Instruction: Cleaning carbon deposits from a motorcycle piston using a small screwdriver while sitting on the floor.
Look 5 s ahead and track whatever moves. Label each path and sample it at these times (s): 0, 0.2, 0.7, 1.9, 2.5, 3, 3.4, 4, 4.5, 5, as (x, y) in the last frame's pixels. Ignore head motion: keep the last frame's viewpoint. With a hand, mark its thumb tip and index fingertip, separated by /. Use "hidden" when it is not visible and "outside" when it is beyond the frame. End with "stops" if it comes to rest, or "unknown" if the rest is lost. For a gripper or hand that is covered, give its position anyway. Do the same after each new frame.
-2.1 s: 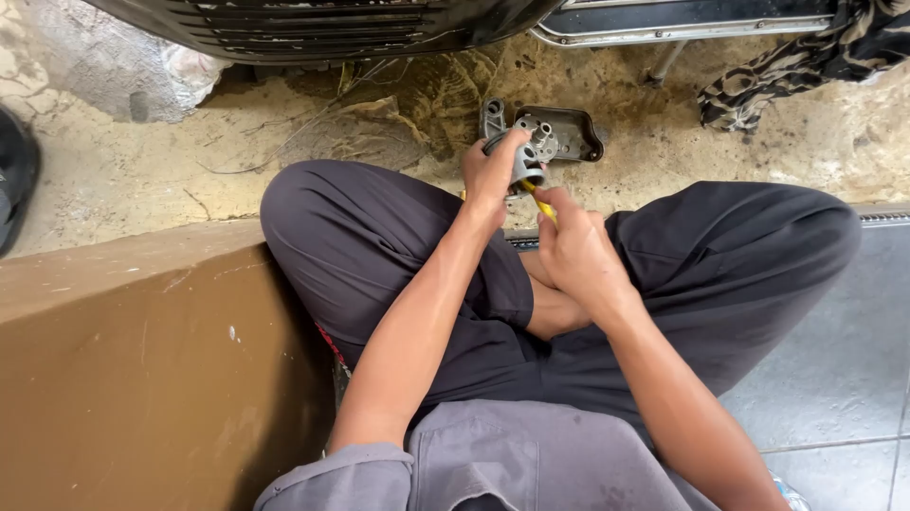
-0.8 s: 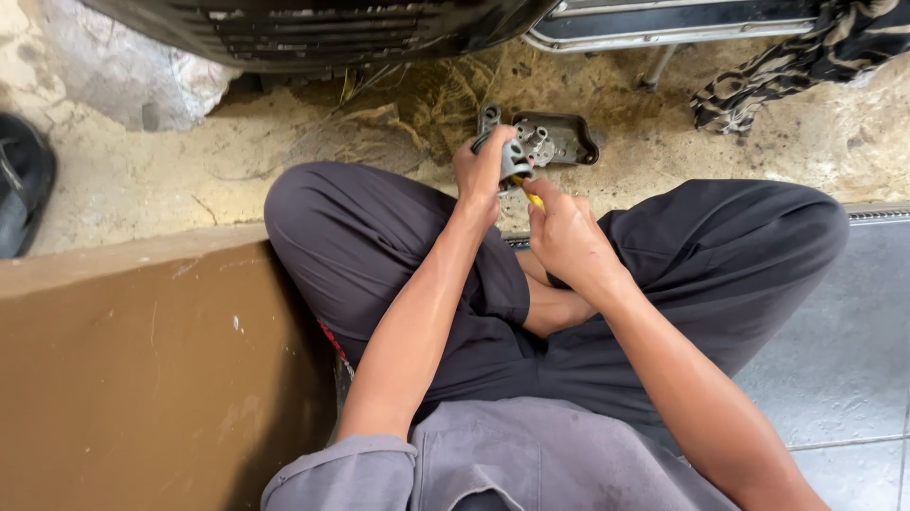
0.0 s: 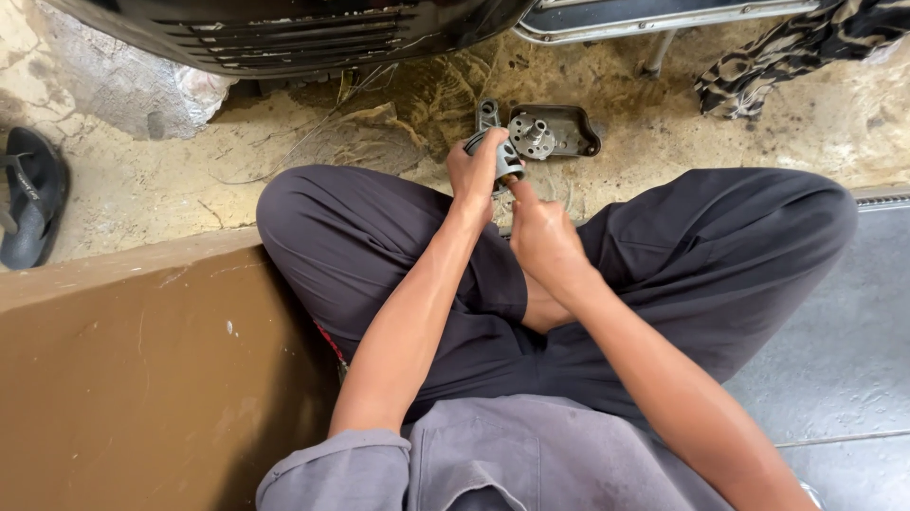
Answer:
silver metal piston: (503, 158) (507, 162) (502, 150) (501, 134) (507, 145) stops
small yellow-handled tool: (513, 185) (527, 196) (518, 191) (519, 171) (519, 171) (517, 171) (517, 171) (516, 174) (503, 171) (537, 172)
left hand: (521, 129)/(503, 143) (519, 136)/(499, 142) (518, 110)/(486, 125) (492, 108)/(492, 113) (518, 108)/(507, 121) (517, 108)/(505, 120) (515, 112)/(502, 126) (520, 117)/(503, 128) (510, 112)/(497, 125) (515, 112)/(503, 117)
right hand: (519, 208)/(510, 186) (529, 205)/(518, 188) (522, 199)/(511, 175) (530, 188)/(516, 159) (535, 194)/(520, 175) (532, 194)/(520, 176) (526, 195)/(512, 169) (529, 197)/(518, 172) (516, 199)/(504, 178) (518, 195)/(503, 168)

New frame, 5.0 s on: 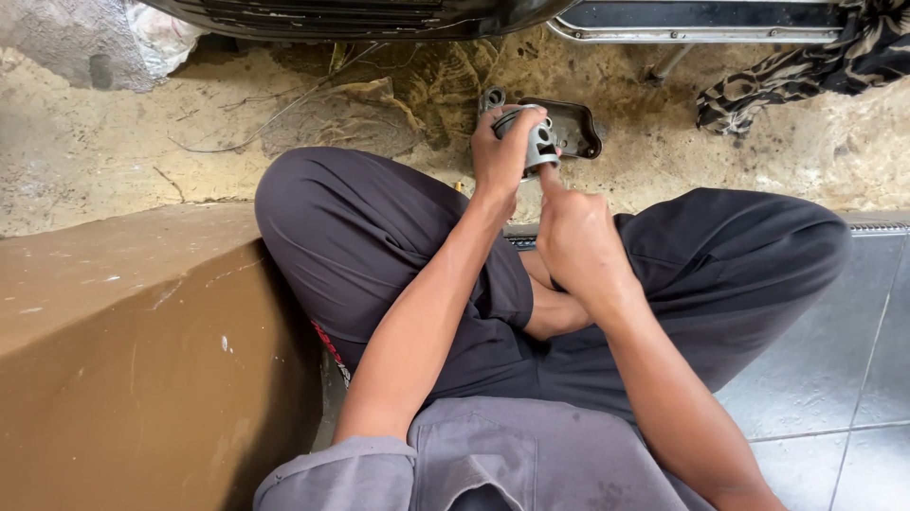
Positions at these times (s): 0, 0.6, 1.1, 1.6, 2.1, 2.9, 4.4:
silver metal piston: (536, 143) (541, 137) (549, 140) (552, 143) (553, 144) (557, 142) (551, 148)
small yellow-handled tool: (576, 179) (631, 191) (602, 167) (598, 166) (601, 163) (601, 160) (605, 169)
left hand: (559, 108)/(536, 107) (530, 98)/(540, 94) (550, 107)/(554, 95) (566, 114)/(561, 97) (563, 113)/(558, 99) (571, 114)/(562, 93) (564, 118)/(554, 103)
right hand: (552, 201)/(535, 168) (662, 232)/(645, 208) (623, 178)/(615, 162) (599, 158)/(608, 168) (594, 157)/(610, 161) (590, 151)/(609, 162) (594, 156)/(612, 170)

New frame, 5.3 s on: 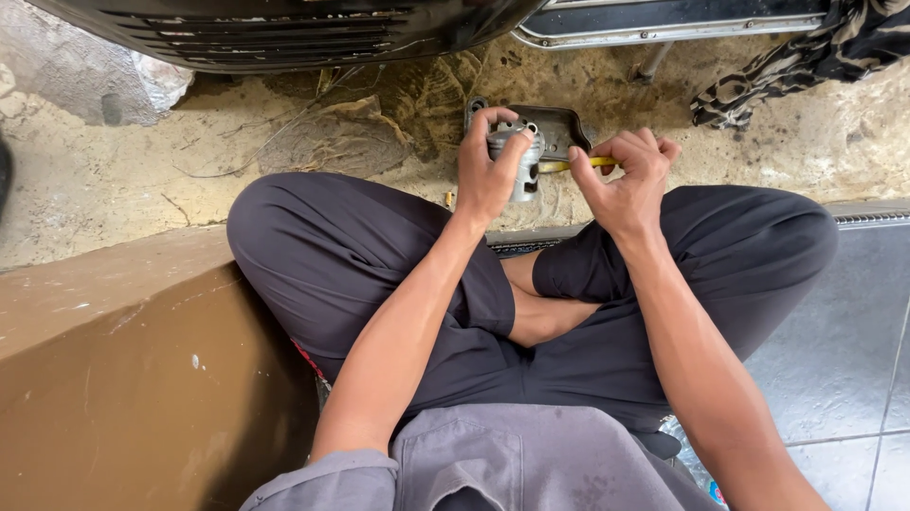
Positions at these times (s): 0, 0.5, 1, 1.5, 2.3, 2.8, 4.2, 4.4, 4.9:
left hand: (529, 132)/(517, 117) (526, 129)/(513, 117) (527, 136)/(514, 124) (531, 136)/(519, 132) (518, 128)/(514, 127) (514, 115)/(517, 120) (560, 141)/(525, 119) (555, 134)/(526, 120) (556, 134)/(526, 124)

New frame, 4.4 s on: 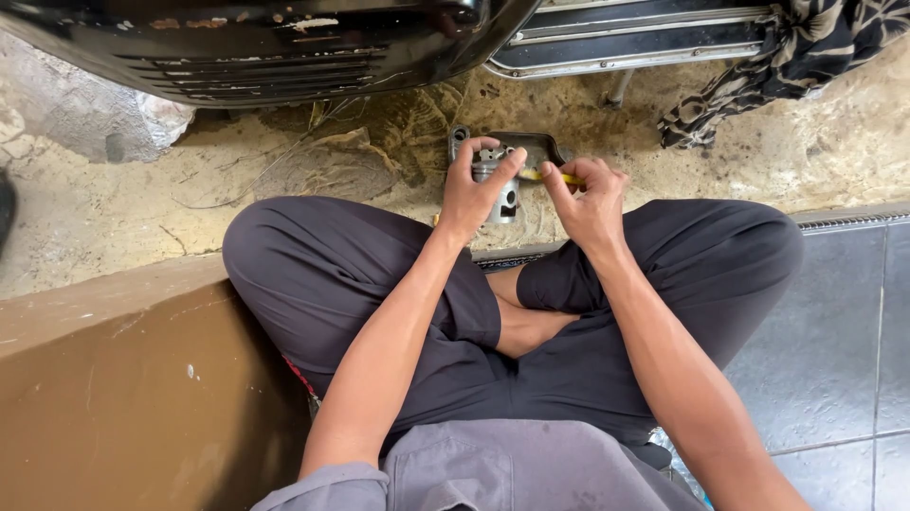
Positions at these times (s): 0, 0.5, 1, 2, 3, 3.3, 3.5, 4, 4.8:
left hand: (526, 154)/(502, 144) (529, 153)/(503, 147) (535, 157)/(500, 150) (539, 164)/(500, 149) (544, 172)/(490, 135) (542, 173)/(490, 138) (545, 176)/(492, 139) (539, 178)/(488, 144) (518, 188)/(486, 146)

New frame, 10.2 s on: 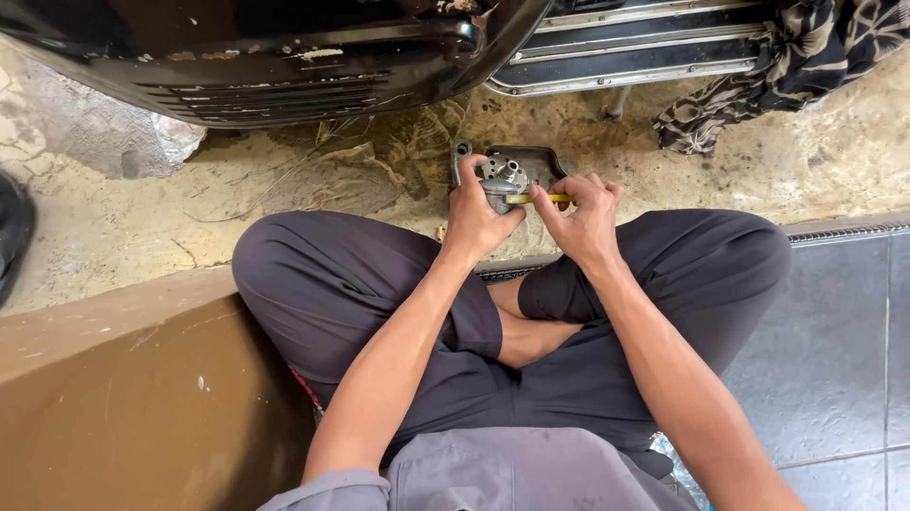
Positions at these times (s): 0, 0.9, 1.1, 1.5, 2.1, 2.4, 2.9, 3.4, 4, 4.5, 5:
left hand: (521, 206)/(485, 159) (513, 204)/(482, 160) (515, 204)/(483, 161) (520, 210)/(485, 163) (516, 209)/(484, 164) (518, 209)/(485, 164) (518, 210)/(485, 163) (521, 210)/(486, 164) (521, 210)/(487, 164) (520, 209)/(487, 163) (498, 171)/(510, 158)

